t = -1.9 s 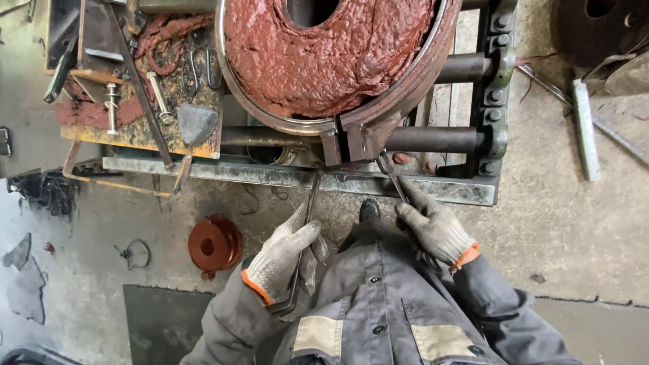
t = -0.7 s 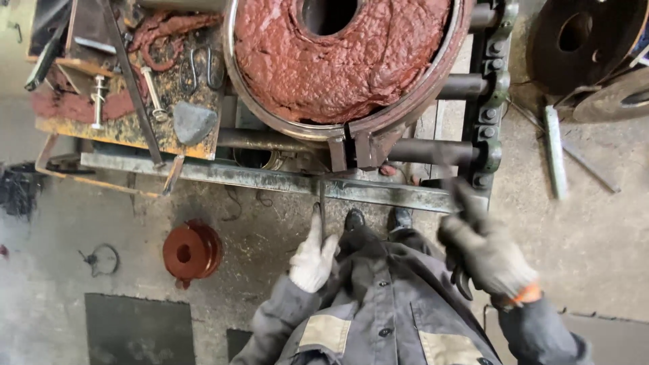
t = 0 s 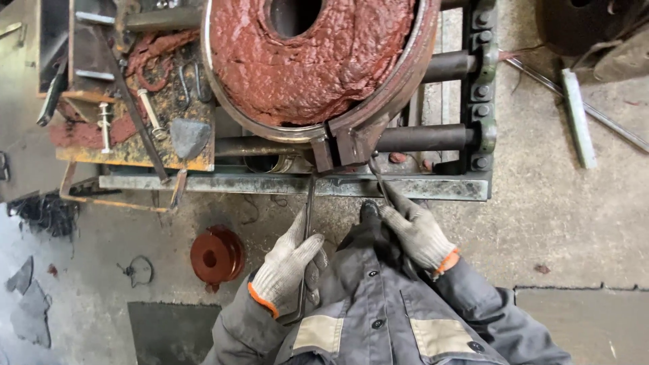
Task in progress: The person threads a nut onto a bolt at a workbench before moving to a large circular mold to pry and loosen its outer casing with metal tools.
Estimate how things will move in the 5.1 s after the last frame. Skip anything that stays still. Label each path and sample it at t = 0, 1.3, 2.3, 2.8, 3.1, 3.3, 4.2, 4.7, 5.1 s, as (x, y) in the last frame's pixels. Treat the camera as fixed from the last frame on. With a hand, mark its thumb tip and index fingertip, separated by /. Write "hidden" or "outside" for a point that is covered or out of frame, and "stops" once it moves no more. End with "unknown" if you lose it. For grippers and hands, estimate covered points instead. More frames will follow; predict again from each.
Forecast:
long steel wrench: (306, 235) (313, 217) (318, 221) (307, 228) (309, 221) (311, 227) (313, 226) (321, 219) (320, 217)
open-end steel wrench: (387, 198) (434, 182) (388, 146) (397, 141) (390, 143) (381, 148) (392, 154) (396, 141) (391, 150)
left hand: (319, 242)/(310, 208) (327, 241)/(305, 211) (333, 243)/(307, 212) (319, 242)/(307, 205) (323, 242)/(299, 210) (326, 242)/(302, 215) (325, 248)/(306, 219) (333, 239)/(311, 212) (334, 237)/(311, 216)
right hand: (383, 211)/(381, 186) (412, 203)/(408, 179) (363, 149)/(377, 146) (370, 153)/(375, 139) (366, 149)/(373, 141) (357, 152)/(365, 149) (366, 163)/(371, 154) (370, 145)/(386, 130) (367, 159)/(374, 150)

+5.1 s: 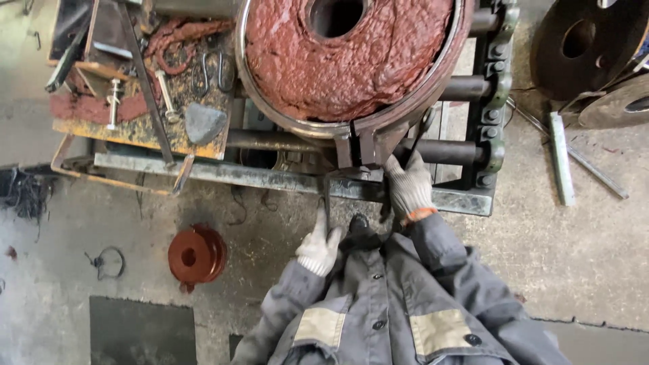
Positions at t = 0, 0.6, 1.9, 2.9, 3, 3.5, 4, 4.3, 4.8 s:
long steel wrench: (328, 211) (319, 223) (327, 211) (326, 205) (326, 205) (327, 208) stops
open-end steel wrench: (412, 152) (417, 145) (402, 195) (432, 183) (428, 191) (405, 196) (408, 202) (431, 199) (415, 205)
left hand: (340, 232)/(319, 208) (328, 233)/(323, 198) (337, 234)/(319, 201) (337, 231)/(319, 204) (338, 232)/(320, 202) (337, 232)/(321, 195) (340, 232)/(321, 200) (339, 234)/(320, 202) (338, 234)/(320, 196)
right hand: (387, 157)/(394, 150) (390, 148)/(402, 141) (388, 202)/(392, 211) (426, 192)/(418, 179) (421, 201)/(430, 186) (401, 205)/(406, 179) (408, 179)/(406, 189) (428, 209)/(425, 186) (411, 220)/(415, 186)

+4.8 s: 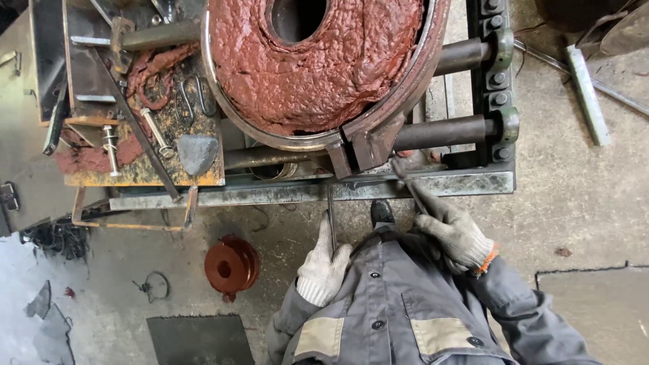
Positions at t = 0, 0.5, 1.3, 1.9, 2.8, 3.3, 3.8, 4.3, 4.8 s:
open-end steel wrench: (419, 202) (408, 199) (432, 195) (411, 201) (407, 198) (401, 210) (441, 195) (406, 202) (407, 203)
right hand: (419, 219)/(415, 182) (404, 210)/(403, 179) (444, 198)/(427, 192) (415, 225)/(410, 193) (407, 213)/(402, 187) (388, 179)/(394, 209) (432, 226)/(433, 199) (407, 220)/(405, 204) (404, 217)/(392, 202)

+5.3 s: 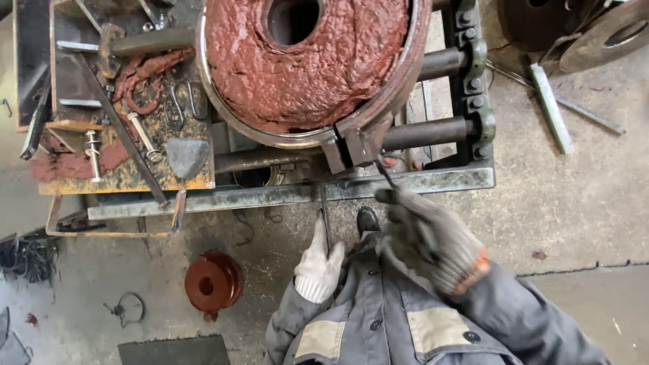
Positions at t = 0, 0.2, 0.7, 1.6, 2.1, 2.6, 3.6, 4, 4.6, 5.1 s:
open-end steel wrench: (400, 201) (441, 194) (403, 202) (445, 203) (401, 204) (399, 204) (402, 204) (405, 204) (398, 203) (429, 213)
right hand: (406, 196)/(386, 200) (442, 211)/(423, 193) (406, 221)/(395, 208) (444, 210)/(421, 199) (402, 230)/(392, 216) (403, 223)/(388, 214) (402, 230)/(392, 227) (405, 232)/(396, 229) (395, 221)/(382, 222) (447, 211)/(415, 214)

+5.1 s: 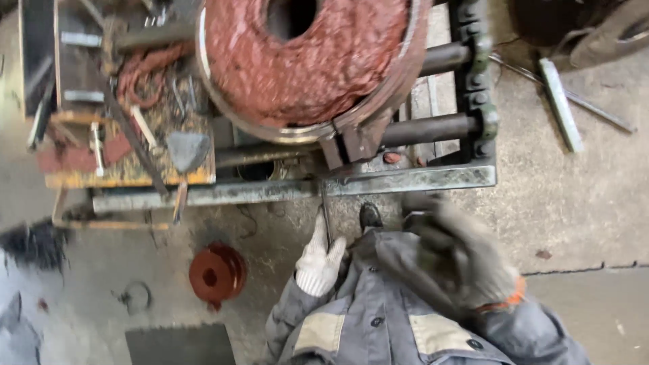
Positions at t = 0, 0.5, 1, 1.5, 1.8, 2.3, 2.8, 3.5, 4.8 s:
open-end steel wrench: (426, 208) (400, 202) (397, 199) (416, 202) (419, 201) (402, 201) (396, 200) (413, 202) (396, 216)
right hand: (444, 206)/(412, 209) (401, 228)/(390, 225) (394, 220)/(379, 218) (413, 204)/(385, 212) (416, 233)/(405, 230) (405, 231)/(394, 227) (390, 221)/(380, 220) (414, 237)/(406, 231) (388, 223)/(371, 228)

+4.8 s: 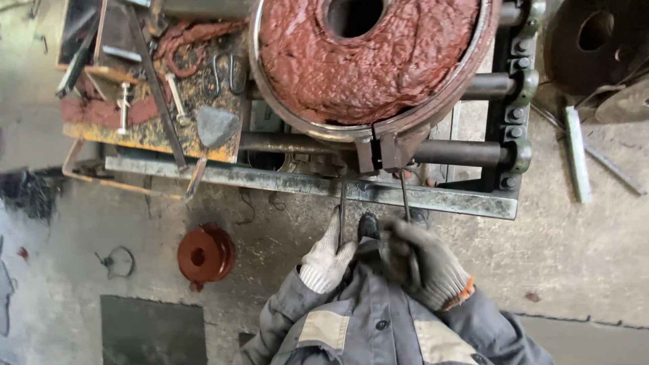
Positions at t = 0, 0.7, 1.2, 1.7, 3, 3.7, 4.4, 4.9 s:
open-end steel wrench: (408, 215) (426, 205) (417, 207) (409, 207) (411, 210) (423, 210) (408, 211) (399, 209)
right hand: (399, 221)/(381, 224) (421, 242)/(412, 234) (415, 238)/(408, 233) (406, 230)/(398, 227) (410, 237)/(399, 233) (413, 222)/(393, 226) (403, 231)/(391, 226) (394, 202)/(372, 219)

